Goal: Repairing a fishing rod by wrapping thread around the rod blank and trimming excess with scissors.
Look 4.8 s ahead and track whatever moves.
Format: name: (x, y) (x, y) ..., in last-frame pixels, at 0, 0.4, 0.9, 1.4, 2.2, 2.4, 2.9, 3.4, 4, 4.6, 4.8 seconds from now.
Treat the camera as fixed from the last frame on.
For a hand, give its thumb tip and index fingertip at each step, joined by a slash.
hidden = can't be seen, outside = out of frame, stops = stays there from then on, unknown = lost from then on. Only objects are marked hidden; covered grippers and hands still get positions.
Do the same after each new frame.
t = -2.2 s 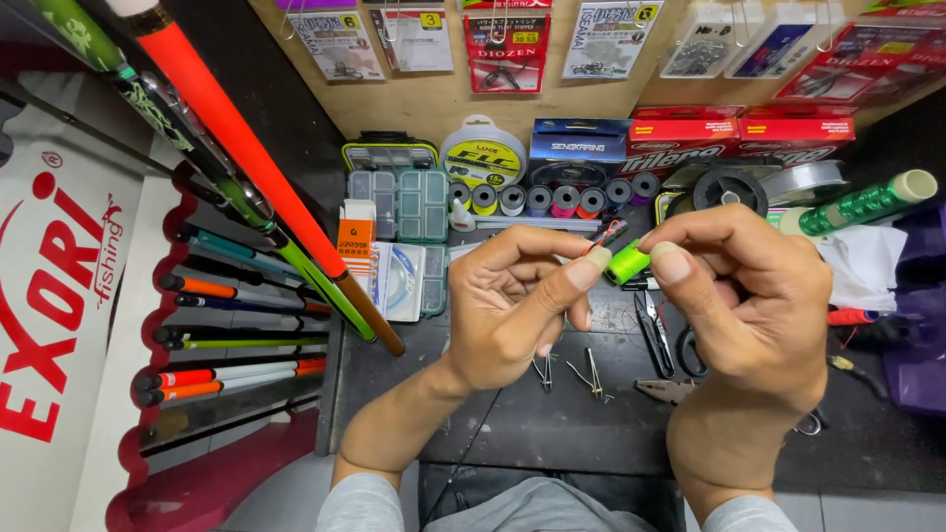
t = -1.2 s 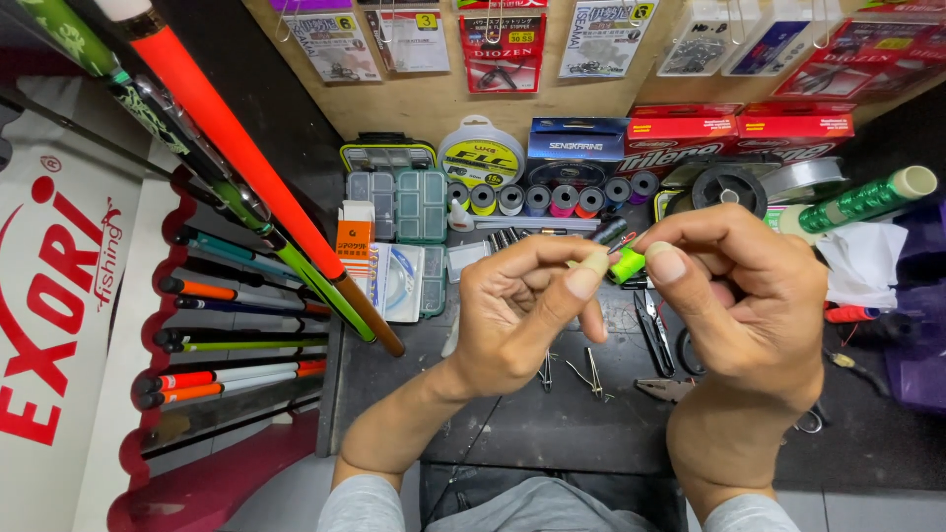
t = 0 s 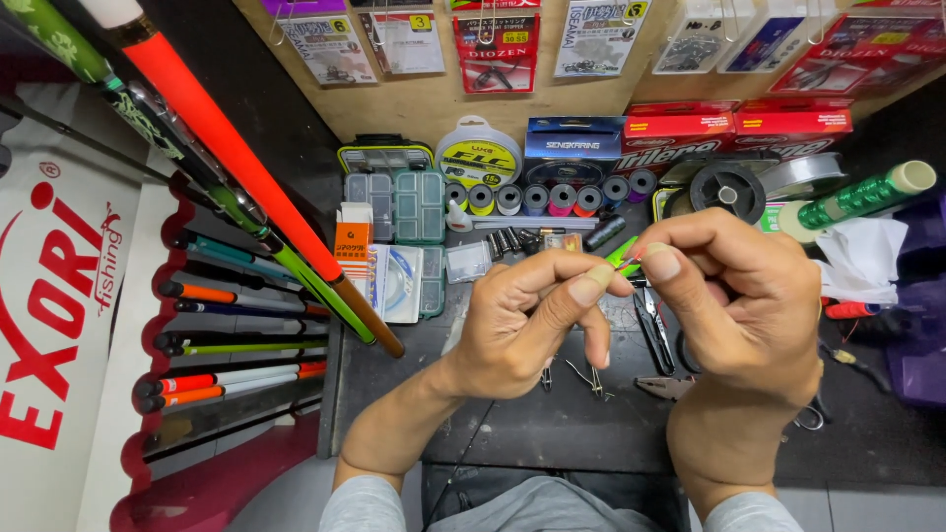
thin black fishing rod tip section: (488, 411) (478, 417) (458, 440) (447, 445) (469, 429) (474, 424) (476, 420) (476, 421) (481, 415) (504, 401) (491, 408)
red thread: (631, 265) (645, 281) (628, 268) (607, 251) (610, 256) (609, 253) (612, 256) (615, 259) (611, 274) (599, 291) (608, 276)
left hand: (591, 286)/(627, 286) (604, 300)/(629, 290) (583, 295)/(608, 266) (575, 290)/(587, 258) (581, 286)/(606, 269) (576, 283)/(610, 279) (580, 281)/(618, 286) (575, 284)/(619, 291) (579, 291)/(618, 314) (569, 272)/(588, 240) (607, 304)/(607, 267)
right hand: (650, 253)/(642, 259) (673, 257)/(664, 273) (656, 258)/(652, 267) (617, 258)/(615, 258) (641, 270)/(627, 257) (641, 264)/(627, 249) (640, 256)/(627, 252) (643, 259)/(635, 252) (631, 266)/(619, 259) (637, 251)/(633, 254) (631, 253)/(630, 251)

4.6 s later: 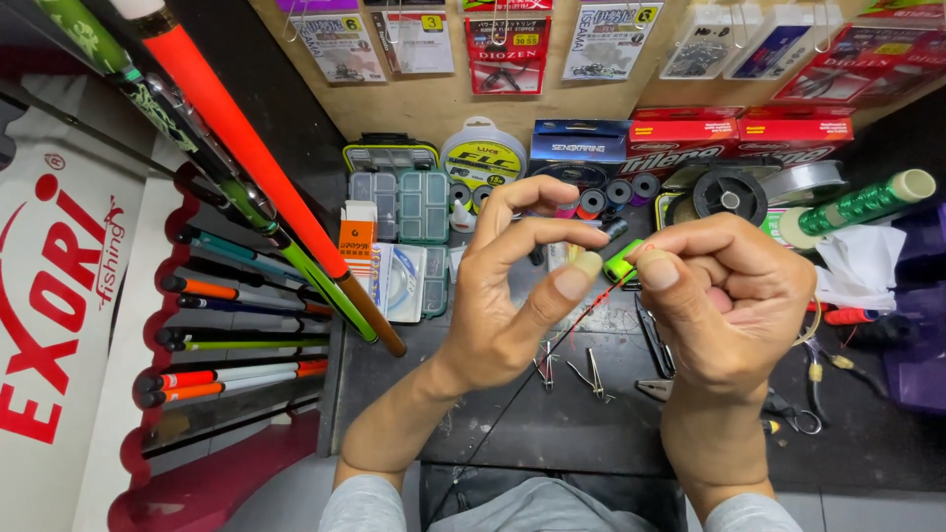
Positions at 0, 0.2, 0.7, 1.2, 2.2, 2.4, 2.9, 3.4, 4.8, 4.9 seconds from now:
thin black fishing rod tip section: (513, 399) (500, 405) (506, 397) (520, 392) (473, 443) (475, 441) (477, 437) (480, 435) (484, 481) (483, 480)
red thread: (609, 291) (619, 275) (598, 262) (566, 228) (629, 277) (616, 277) (614, 257) (614, 241) (586, 241) (584, 242)
left hand: (582, 271)/(599, 240) (618, 303)/(618, 267) (563, 249)/(587, 274) (474, 170)/(476, 195) (608, 313)/(600, 281) (597, 303)/(587, 272) (589, 295)/(590, 257) (579, 282)/(592, 243) (559, 281)/(557, 244) (559, 289)/(558, 246)
right hand: (648, 251)/(643, 254) (643, 253)/(640, 252) (637, 246)/(636, 256) (682, 237)/(679, 240) (635, 271)/(635, 270) (626, 270)/(620, 268) (672, 264)/(653, 216) (686, 261)/(667, 198) (697, 353)/(720, 313) (694, 353)/(718, 312)

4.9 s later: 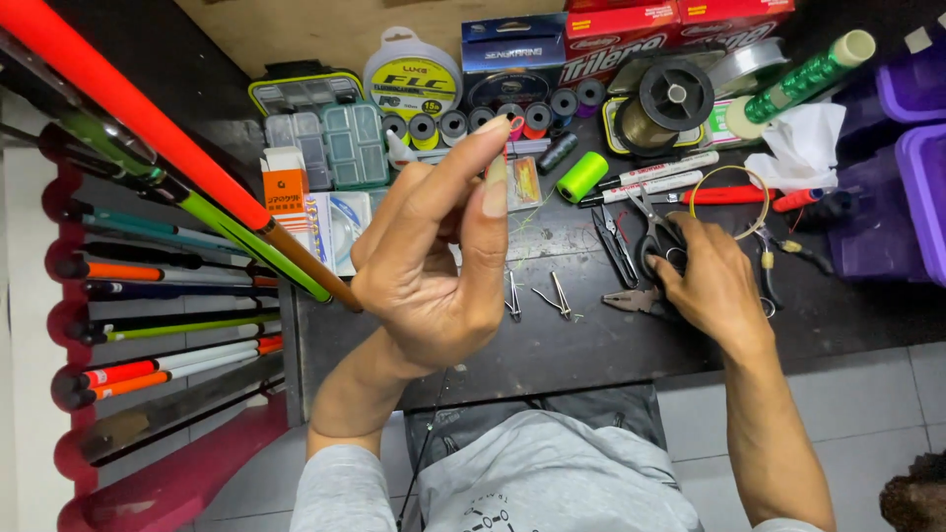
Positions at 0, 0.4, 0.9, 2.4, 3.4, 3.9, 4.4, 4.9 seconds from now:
thin black fishing rod tip section: (436, 409) (427, 402) (418, 401) (394, 446) (376, 406) (379, 375) (405, 360) (406, 359)
red thread: (513, 124) (515, 119) (508, 114) (548, 141) (556, 128) (559, 122) (597, 140) (596, 135)
black-handled scissors: (656, 236) (667, 261) (716, 226) (578, 259) (606, 257) stops
left hand: (493, 187)/(485, 135) (498, 184)/(489, 130) (486, 178)/(481, 125) (516, 196)/(527, 151) (518, 192)/(540, 143) (513, 172)/(534, 114) (549, 185)/(578, 137) (552, 185)/(575, 139)
right hand: (654, 262)/(673, 217) (665, 283)/(659, 224) (736, 241)/(686, 209) (608, 295)/(544, 256) (623, 177)/(641, 151) (566, 143)/(633, 119) (615, 109)/(696, 80) (611, 115)/(688, 86)

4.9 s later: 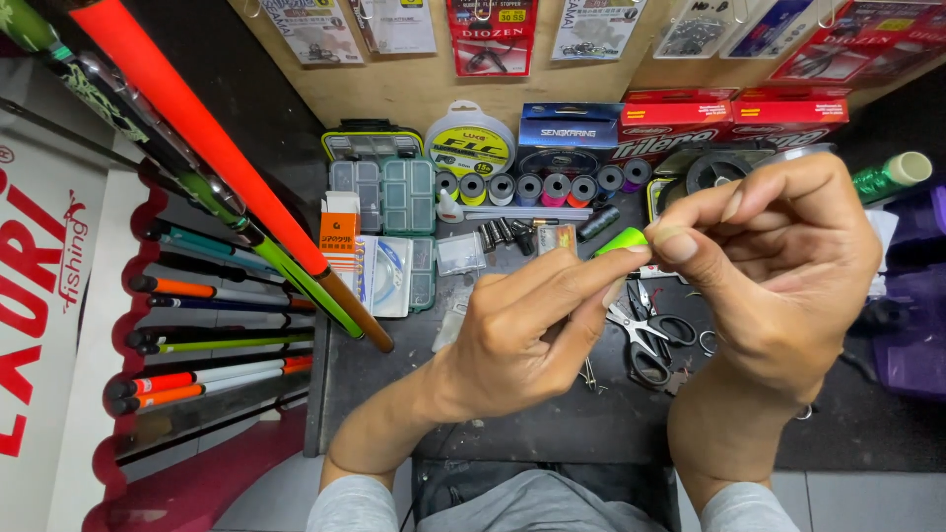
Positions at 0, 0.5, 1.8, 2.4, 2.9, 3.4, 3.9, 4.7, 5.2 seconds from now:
red thread: (653, 248) (645, 245) (610, 276) (613, 343) (679, 320) (618, 218) (584, 250) (599, 273) (670, 344)
left hand: (606, 285)/(635, 252) (601, 284)/(626, 246) (570, 251)/(585, 216) (567, 265)/(575, 230) (566, 263)/(573, 228) (563, 265)/(574, 232) (559, 265)/(566, 230) (551, 259)/(563, 220) (590, 280)/(604, 242)
right hand: (670, 231)/(746, 216) (661, 237)/(723, 211) (638, 347)/(583, 301) (681, 415)/(579, 371) (756, 367)/(638, 354) (706, 231)/(681, 164) (752, 151)/(730, 176) (607, 316)/(573, 281) (691, 390)/(617, 340)

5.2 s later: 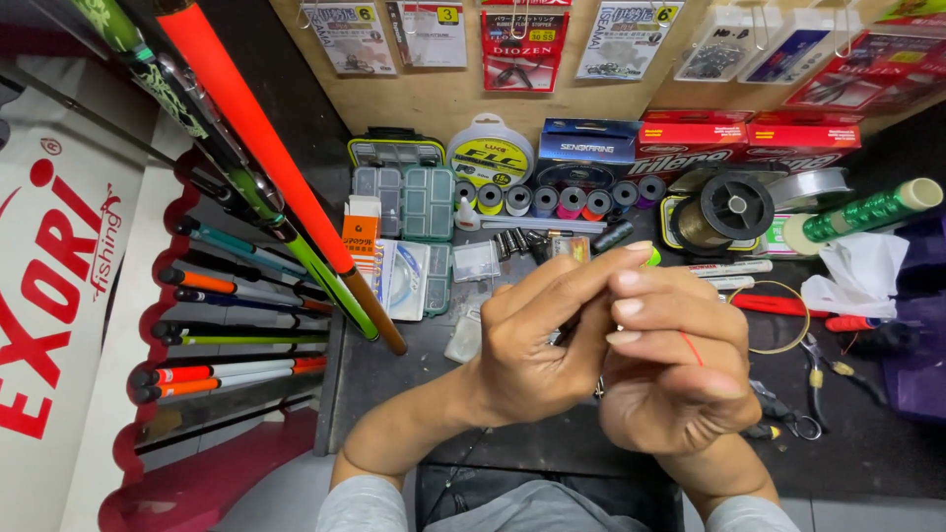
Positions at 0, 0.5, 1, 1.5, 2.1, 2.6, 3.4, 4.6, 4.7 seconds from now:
thin black fishing rod tip section: (482, 436) (487, 436) (489, 426) (492, 416) (493, 421) (502, 428) (497, 435) (486, 439) (485, 437)
red thread: (690, 347) (705, 314) (698, 311) (762, 235) (691, 330) stops
black-handled combination pliers: (767, 414) (767, 414) (767, 414) (767, 414) (767, 414) (767, 414) (687, 414) hidden hidden
left hand: (613, 284)/(629, 249) (620, 285)/(643, 251) (612, 268)/(611, 211) (612, 273)/(629, 242) (597, 277)/(608, 250) (564, 278)/(597, 253) (570, 275)/(592, 253) (594, 280)/(621, 269) (592, 276)/(619, 266)
right hand: (712, 390)/(638, 342) (755, 330)/(670, 362) (755, 321)/(670, 359) (806, 258)/(718, 274) (755, 289)/(756, 293) (784, 322)/(793, 310) (699, 430)/(700, 382) (642, 364)/(664, 374) (638, 367)/(651, 368)

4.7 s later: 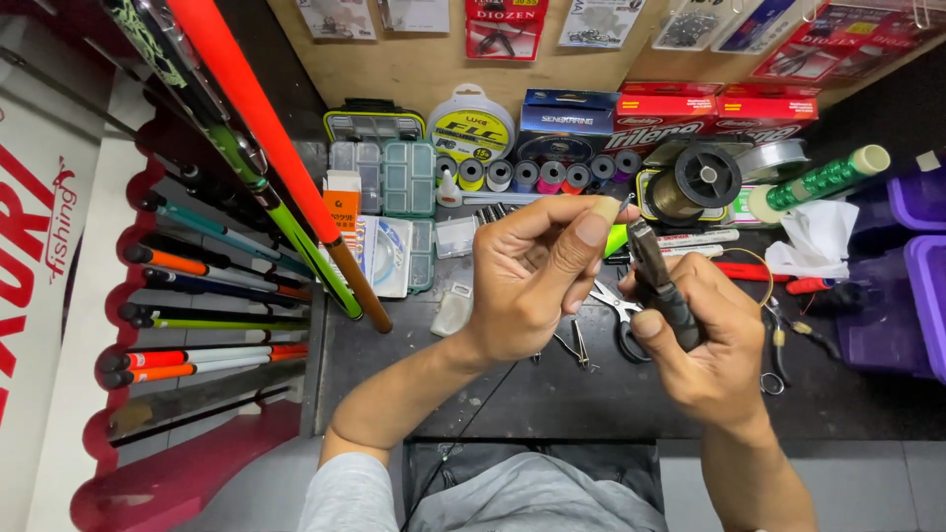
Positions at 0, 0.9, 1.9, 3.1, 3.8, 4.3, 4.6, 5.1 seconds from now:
thin black fishing rod tip section: (495, 389) (492, 389) (483, 394) (495, 407) (489, 407) (490, 387) (488, 379) (484, 379)
black-handled combination pliers: (665, 291) (650, 297) (641, 308) (701, 365) stops
silver nail clipper: (575, 344) (575, 344) (575, 344) (585, 348) (651, 276) (735, 246) (690, 257) (674, 244)
left hand: (597, 225)/(621, 216) (604, 234)/(621, 223) (606, 234)/(622, 236) (609, 257)/(614, 247) (622, 252)/(620, 237) (603, 243)/(614, 240) (599, 234)/(613, 235) (599, 234)/(610, 233)
right hand: (638, 316)/(646, 321) (626, 325)/(615, 324) (614, 332)/(638, 340) (581, 363)/(587, 333) (664, 286)/(674, 284) (728, 300)/(854, 223) (658, 306)/(767, 284) (646, 290)/(749, 268)

